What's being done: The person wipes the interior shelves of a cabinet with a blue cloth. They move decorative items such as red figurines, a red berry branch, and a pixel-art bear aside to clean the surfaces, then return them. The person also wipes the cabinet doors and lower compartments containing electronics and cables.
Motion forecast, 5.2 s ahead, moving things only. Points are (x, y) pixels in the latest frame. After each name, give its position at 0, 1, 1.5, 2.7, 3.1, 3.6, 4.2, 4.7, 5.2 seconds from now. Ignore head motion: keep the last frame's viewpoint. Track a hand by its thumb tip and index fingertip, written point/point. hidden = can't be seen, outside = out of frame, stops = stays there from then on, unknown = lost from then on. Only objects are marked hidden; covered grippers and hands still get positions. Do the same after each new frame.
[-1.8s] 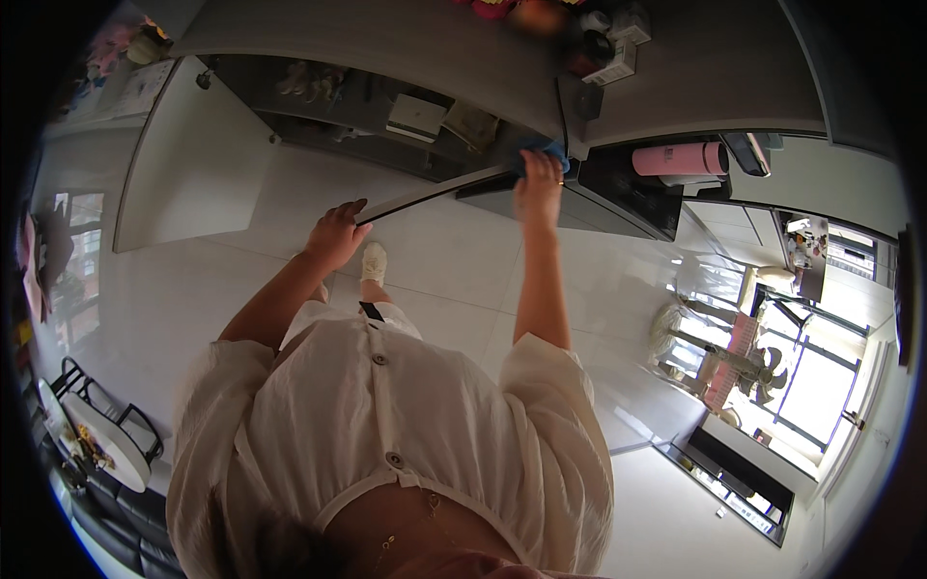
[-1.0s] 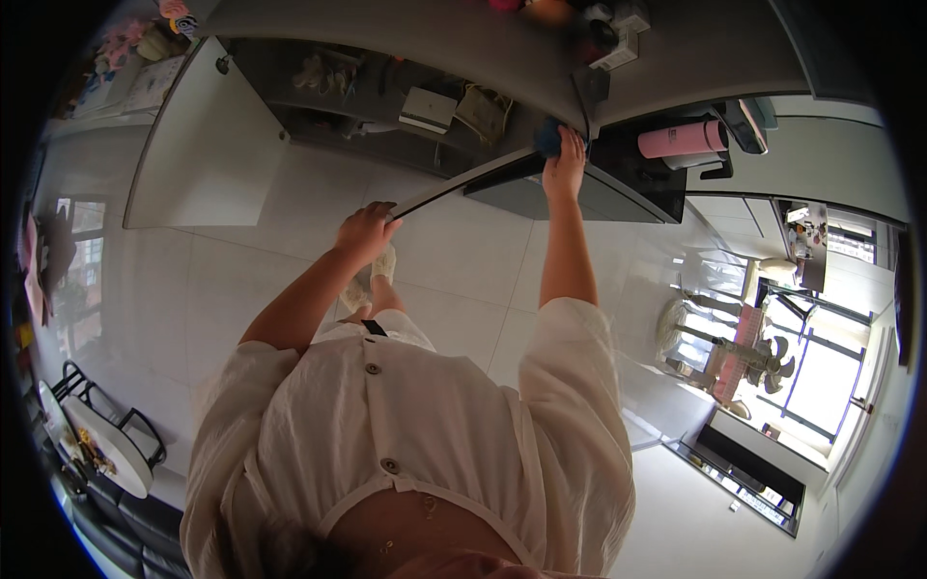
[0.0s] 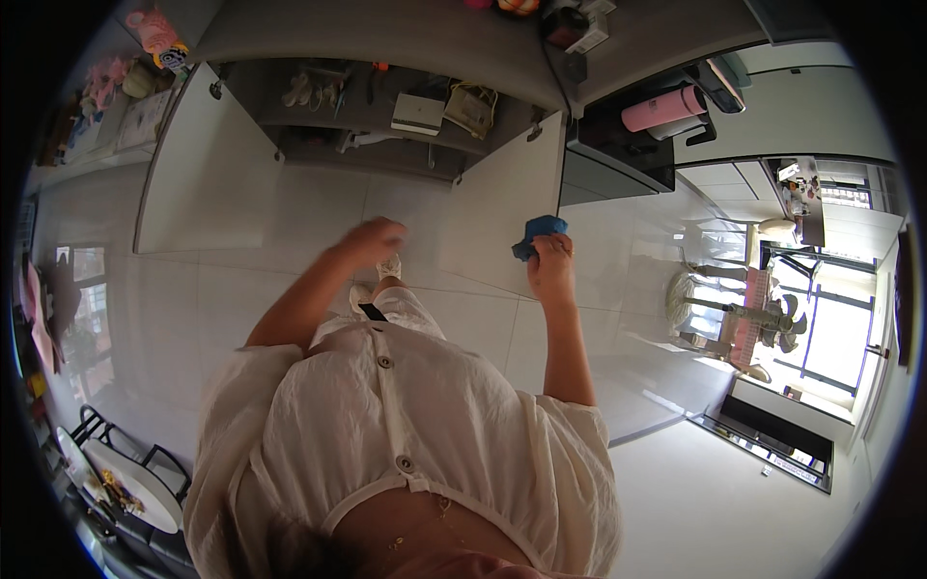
blue cloth: (540, 234) (514, 129) (494, 120) (226, 84) (280, 129) (539, 80) (552, 92) (286, 34) (464, 56)
left hand: (394, 244)/(397, 234) (247, 236)/(246, 228) (251, 223)/(253, 212) (176, 252)/(181, 238) (195, 233)/(201, 220) (249, 194)/(258, 182) (226, 189)/(232, 176) (222, 175)/(228, 157) (159, 224)/(141, 204)
right hand: (536, 254)/(533, 239) (514, 135)/(535, 124) (494, 112)/(514, 111) (232, 100)/(242, 81) (304, 107)/(290, 101) (506, 84)/(524, 77) (534, 107)/(546, 95) (281, 70)/(275, 48) (435, 68)/(447, 58)

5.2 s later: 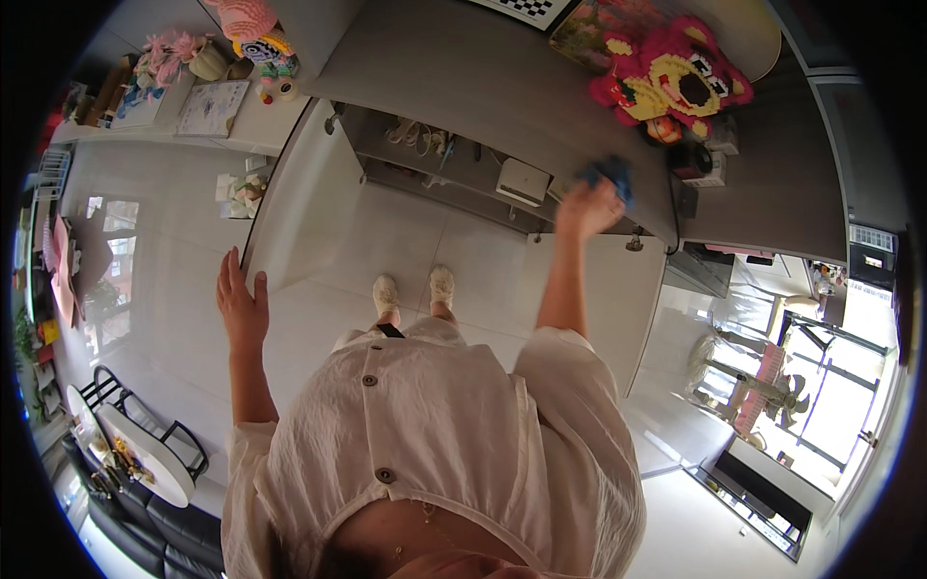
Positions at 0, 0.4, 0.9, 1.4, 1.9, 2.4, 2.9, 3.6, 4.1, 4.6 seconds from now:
blue cloth: (607, 178) (410, 87) (569, 166) (569, 166) (576, 180) (544, 169) (510, 174) (518, 167) (535, 178) (587, 194)
left hand: (261, 274)/(238, 248) (272, 272)/(239, 241) (276, 274)/(244, 241) (425, 238)/(436, 219) (487, 196)/(494, 171) (504, 193)/(506, 149) stops
right hand: (577, 181)/(590, 173) (384, 120)/(390, 98) (558, 192)/(562, 178) (565, 194)/(565, 178) (573, 188)/(575, 175) (547, 174)/(554, 166) (508, 189)/(513, 179) (518, 178)/(527, 168) (539, 185)/(550, 178) (584, 197)/(595, 191)

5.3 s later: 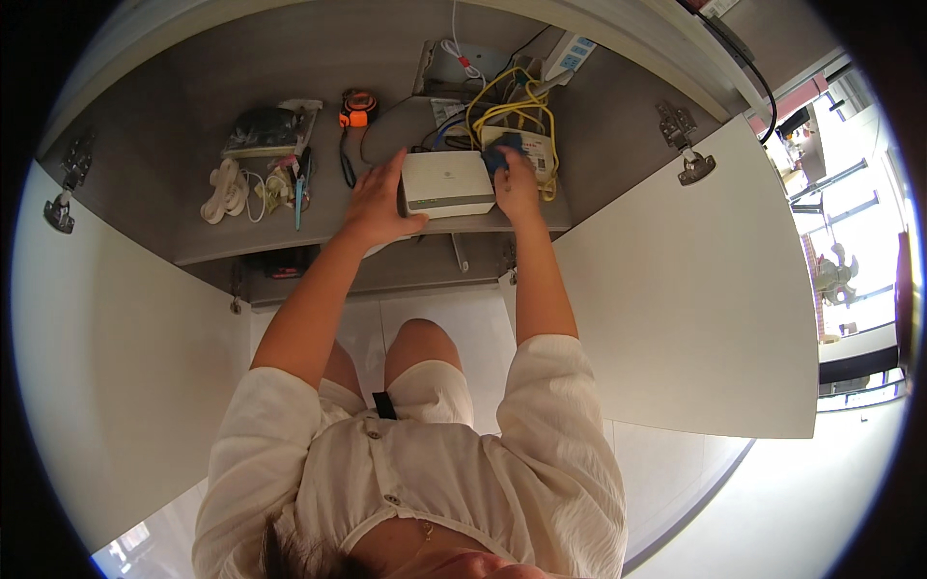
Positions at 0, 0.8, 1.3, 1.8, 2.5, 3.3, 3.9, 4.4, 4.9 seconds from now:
blue cloth: (503, 153) (495, 202) (530, 177) (495, 162) (528, 191) (427, 219) (355, 174) (324, 193) (336, 204)
white router: (448, 182) (443, 169) (430, 164) (425, 160) (433, 162) (457, 163) stops
beige modem with yellow cables: (521, 155) (520, 151) (524, 137) (524, 132) (514, 134) stops
bunch of pens, small items and white USB cable: (284, 185) (284, 185) (284, 185) (284, 185) (284, 185) (279, 185) (275, 177) (267, 180) (260, 180)
left hand: (422, 219)/(401, 149) (414, 202)/(392, 152) (406, 192)/(384, 151) (399, 188)/(381, 149) (403, 189)/(394, 155) (360, 197)/(353, 172) (292, 196)/(290, 183) (281, 198)/(279, 185) (284, 195)/(277, 178)
right hand: (506, 165)/(508, 145) (474, 225)/(481, 216) (529, 178)/(538, 168) (495, 168)/(501, 161) (516, 205)/(525, 191) (425, 241)/(425, 221) (354, 152)/(360, 137) (321, 188)/(320, 165) (334, 208)/(336, 187)

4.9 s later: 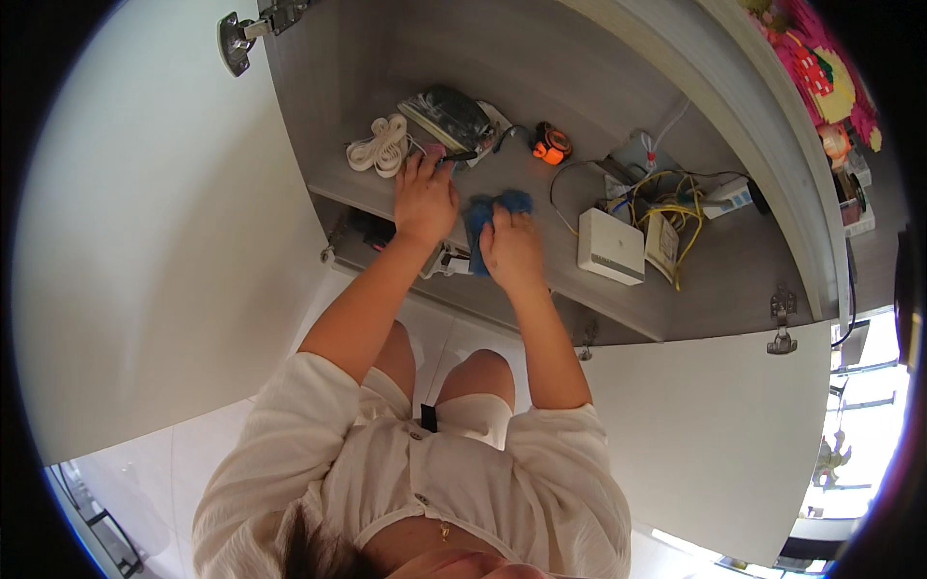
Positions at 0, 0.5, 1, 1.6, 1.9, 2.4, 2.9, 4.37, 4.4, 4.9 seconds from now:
blue cloth: (492, 221) (518, 206) (519, 208) (516, 207) (516, 207) (516, 208) (512, 209) (399, 129) (396, 130) (401, 82)
bunch of pens, small items and white USB cable: (436, 156) (445, 163) (454, 172) (469, 199) (476, 187) (488, 187) (492, 176) stops
bundled white cord: (380, 146) (380, 146) (380, 146) (380, 146) (380, 146) (380, 146) (414, 146) (437, 118) stops
black-covered book: (450, 117) (450, 117) (450, 117) (450, 117) (450, 117) (454, 109) (465, 105) stops
left hand: (448, 184)/(449, 163) (456, 174)/(449, 147) (455, 187)/(456, 171) (475, 207)/(468, 184) (468, 190)/(471, 179) (509, 154)/(505, 130) (397, 149)/(392, 129) (332, 149)/(340, 130) (333, 150)/(341, 131) (327, 156)/(342, 138)
right hand: (489, 224)/(499, 205) (522, 206)/(530, 195) (521, 206)/(529, 196) (519, 207)/(527, 197) (519, 206)/(527, 193) (529, 206)/(540, 196) (506, 218)/(513, 200) (362, 129)/(384, 106) (359, 131)/(385, 101) (369, 103)/(386, 82)

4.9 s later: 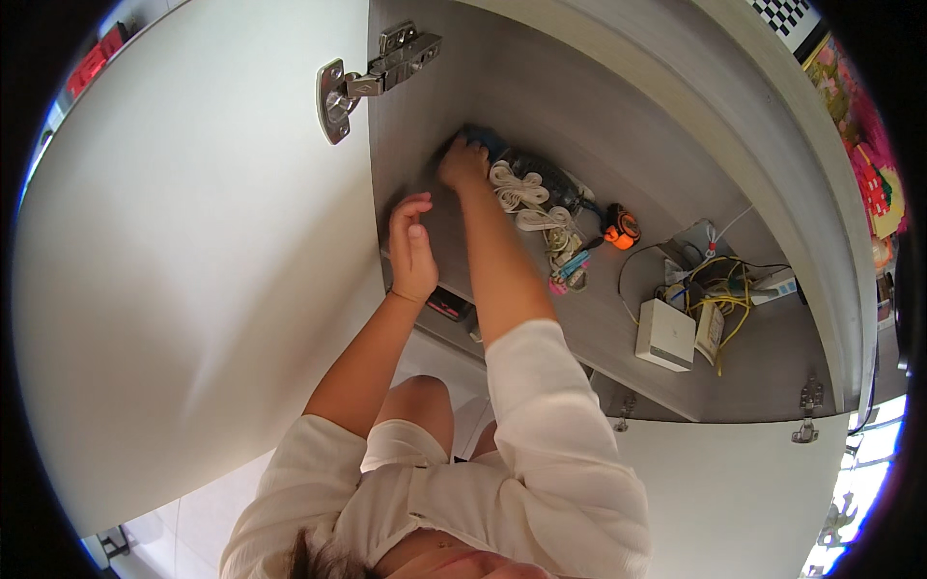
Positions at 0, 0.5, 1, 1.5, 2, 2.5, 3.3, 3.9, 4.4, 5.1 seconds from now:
blue cloth: (479, 142) (441, 214) (493, 246) (417, 232) (540, 392) (497, 344) (565, 386) (570, 412) (585, 474) (606, 275)
white squeegee: (595, 380) (595, 380) (595, 380) (595, 380) (595, 380) (595, 380) (595, 380) (605, 388) (558, 422) (550, 167)
left hand: (414, 226)/(426, 205) (426, 219)/(428, 198) (380, 409)/(375, 411) (383, 446)/(389, 442) (487, 239)/(480, 200) (494, 245)/(484, 200) (484, 239)/(475, 202) (485, 236)/(477, 201) (489, 241)/(478, 209) (460, 219)/(460, 221)
right hand: (445, 161)/(463, 139) (448, 268)/(431, 247) (480, 270)/(477, 247) (423, 274)/(419, 260) (543, 404)/(546, 390) (479, 359)/(481, 338) (560, 397)/(566, 390) (586, 403)/(597, 397) (594, 467)/(606, 455) (610, 239)/(625, 218)

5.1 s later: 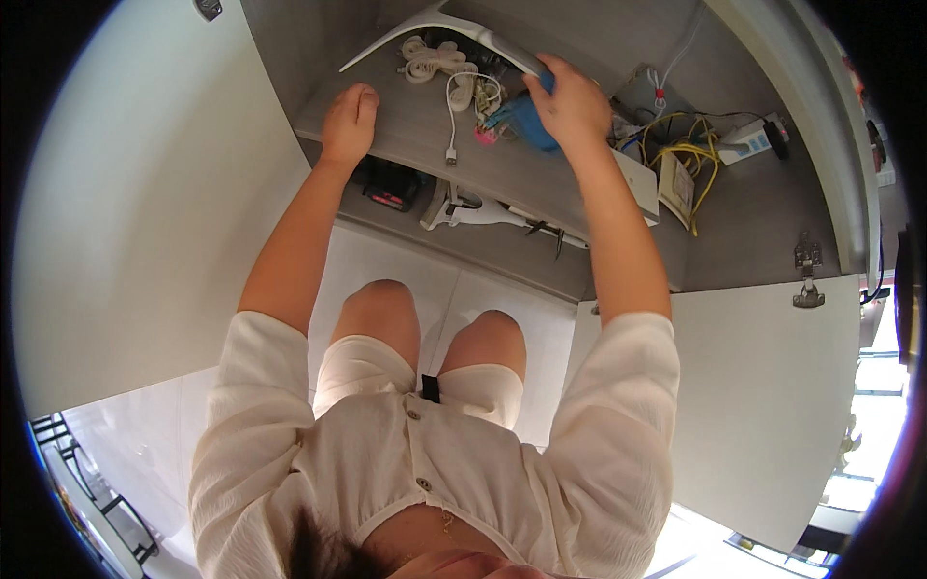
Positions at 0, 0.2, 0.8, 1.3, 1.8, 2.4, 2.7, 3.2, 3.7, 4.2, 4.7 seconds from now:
blue cloth: (532, 119) (502, 109) (441, 257) (437, 281) (435, 276) (437, 283) (439, 283) (376, 242) (411, 252) (428, 260) (449, 266)
white squeegee: (446, 23) (427, 41) (422, 57) stops
white spray window mop: (482, 213) (482, 213) (482, 213) (482, 213) (485, 214) (481, 215) (479, 217) (481, 266) (482, 160) (441, 53) (426, 92)
left hand: (367, 92)/(372, 98) (367, 89)/(370, 101) (456, 270)/(458, 201) (437, 267)/(441, 264) (437, 263)/(440, 261) (438, 270)/(443, 271) (442, 271)/(445, 270) (383, 243)/(382, 241) (405, 240)/(403, 239) (423, 245)/(429, 243) (434, 256)/(456, 259)
right hand: (526, 79)/(542, 61) (496, 72)/(513, 51) (440, 219)/(450, 215) (546, 243)/(563, 234) (565, 233)/(564, 239) (524, 240)/(536, 227) (528, 246)/(535, 237) (550, 299)/(557, 294) (604, 230)/(617, 209) (535, 90)/(544, 73) (440, 308)/(438, 264)

